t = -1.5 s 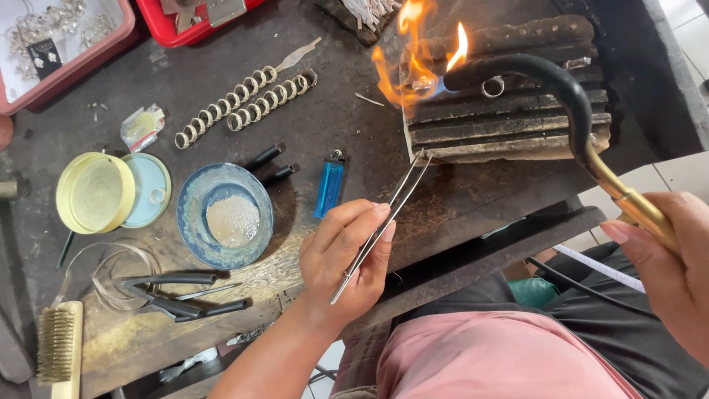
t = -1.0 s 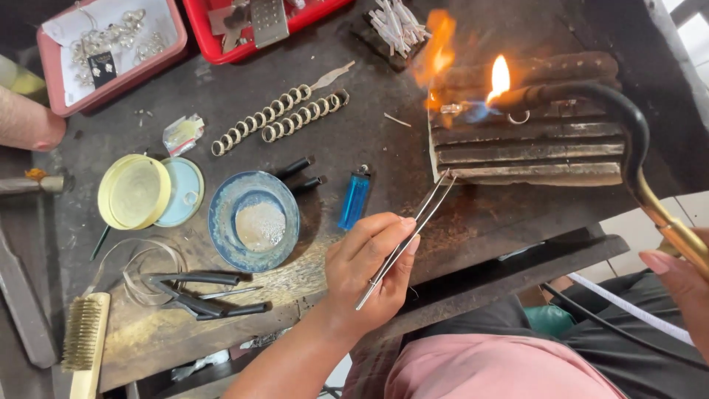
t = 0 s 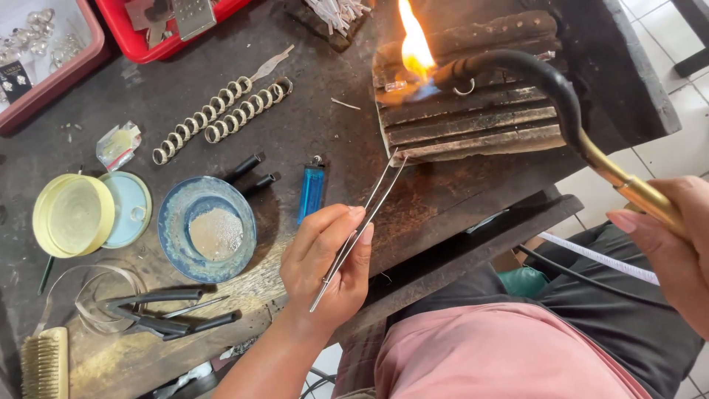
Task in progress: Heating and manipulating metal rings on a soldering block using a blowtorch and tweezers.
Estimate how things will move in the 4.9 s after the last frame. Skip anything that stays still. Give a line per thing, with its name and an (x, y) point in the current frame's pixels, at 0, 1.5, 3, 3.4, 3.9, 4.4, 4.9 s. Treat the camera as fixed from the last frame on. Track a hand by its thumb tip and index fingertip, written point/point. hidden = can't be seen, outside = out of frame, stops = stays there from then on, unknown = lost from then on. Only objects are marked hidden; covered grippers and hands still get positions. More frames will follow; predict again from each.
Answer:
brass blowtorch with curved black neck: (578, 142) (596, 133) (560, 150) (528, 143) (594, 139) (597, 142) (565, 145)
long metal tweezers: (357, 233) (359, 233) (358, 237) (357, 236) (358, 235) (362, 254) (395, 265)
left hand: (367, 230)/(360, 214) (368, 231)/(360, 214) (368, 234)/(360, 219) (367, 235)/(360, 218) (368, 232)/(361, 215) (373, 250)/(365, 231) (402, 267)/(393, 252)
right hand: (618, 216)/(638, 195) (620, 206)/(637, 185) (616, 208)/(643, 195) (591, 198)/(617, 191) (630, 208)/(656, 184) (633, 213)/(651, 195) unknown

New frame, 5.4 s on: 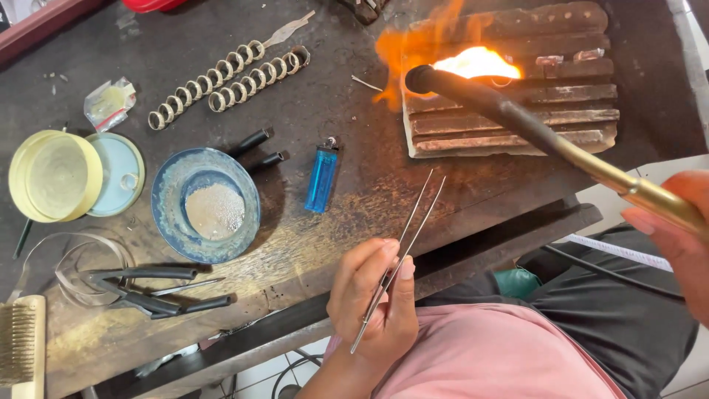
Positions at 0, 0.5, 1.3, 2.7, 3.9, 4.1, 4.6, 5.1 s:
brass blowtorch with curved black neck: (565, 152) (620, 128) hidden (641, 156) (653, 153) (649, 153) (594, 155) (622, 143)
right hand: (630, 208)/(654, 223) (649, 205)/(686, 176) unknown

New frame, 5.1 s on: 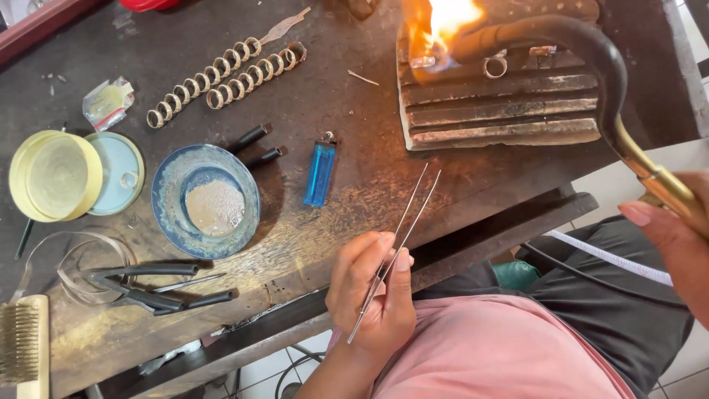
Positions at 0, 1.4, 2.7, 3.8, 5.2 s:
brass blowtorch with curved black neck: (616, 133) (621, 129) (626, 147) (666, 158) (644, 147)
long metal tweezers: (393, 255) (391, 255) (341, 236) (339, 247) (338, 249)
left hand: (401, 256)/(390, 241) (401, 257)/(390, 241) (353, 234)/(347, 216) (349, 247)/(344, 229) (348, 247)/(344, 228)
right hand: (631, 204)/(650, 180) (650, 192)/(666, 189) (635, 213)/(653, 190) (637, 219)/(646, 219) (632, 212)/(649, 208)

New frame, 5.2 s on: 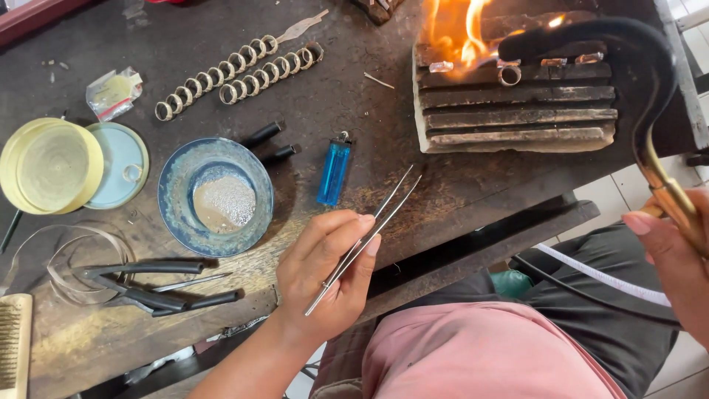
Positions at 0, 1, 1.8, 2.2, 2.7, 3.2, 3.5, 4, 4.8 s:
brass blowtorch with curved black neck: (646, 155) hidden (636, 145) (630, 149) (617, 146) (590, 144) (556, 144) (551, 141) (615, 138)

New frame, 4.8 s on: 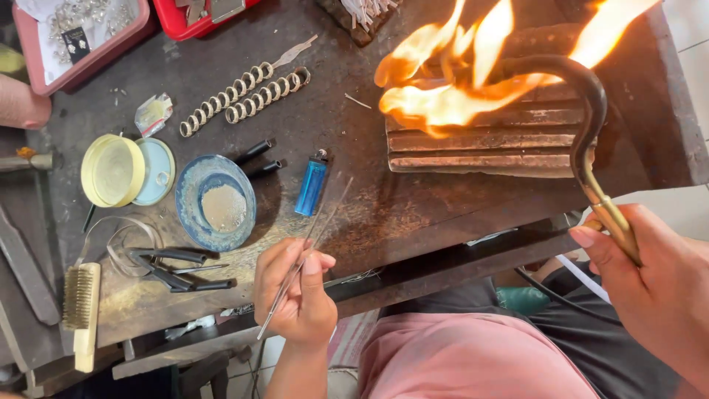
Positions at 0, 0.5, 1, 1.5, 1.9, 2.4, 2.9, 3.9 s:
brass blowtorch with curved black neck: (583, 168) (571, 165) (571, 166) (573, 172) (543, 170) (583, 170) (645, 186) (597, 181)
left hand: (307, 258)/(299, 247) (306, 252)/(297, 238) (307, 251)/(299, 238) (304, 255)/(295, 242) (296, 262)/(287, 248) (294, 265)/(287, 250) (300, 260)/(292, 246) (301, 255)/(294, 245)
right hand: (585, 228)/(593, 244) (581, 225)/(602, 240) (583, 226)/(599, 234) (589, 237)/(601, 237) (556, 236)/(571, 231) (577, 240)/(596, 244) (613, 248)/(617, 227) (576, 238)/(586, 249)

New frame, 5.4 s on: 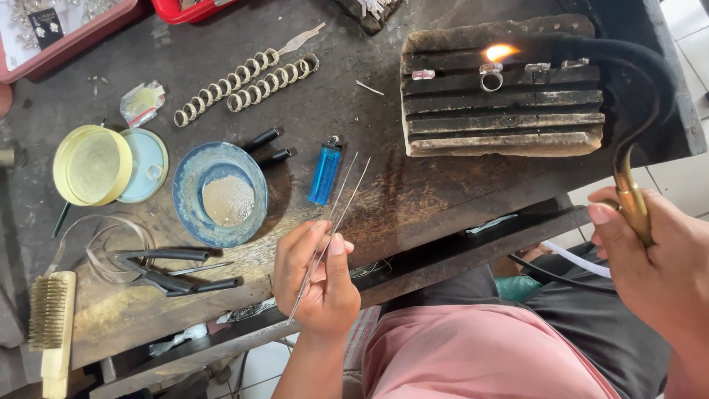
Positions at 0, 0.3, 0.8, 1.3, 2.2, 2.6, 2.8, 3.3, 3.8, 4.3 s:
long metal tweezers: (327, 238) (329, 239) (329, 243) (336, 242) (337, 236) (336, 234) (336, 236) (344, 238) (415, 285) (705, 203)
left hand: (331, 237)/(324, 229) (332, 240)/(327, 228) (336, 242)/(328, 231) (343, 242)/(334, 230) (342, 235)/(334, 224) (342, 234)/(333, 222) (341, 235)/(333, 224) (349, 237)/(343, 228) (419, 288)/(415, 268) (535, 301)/(532, 289)

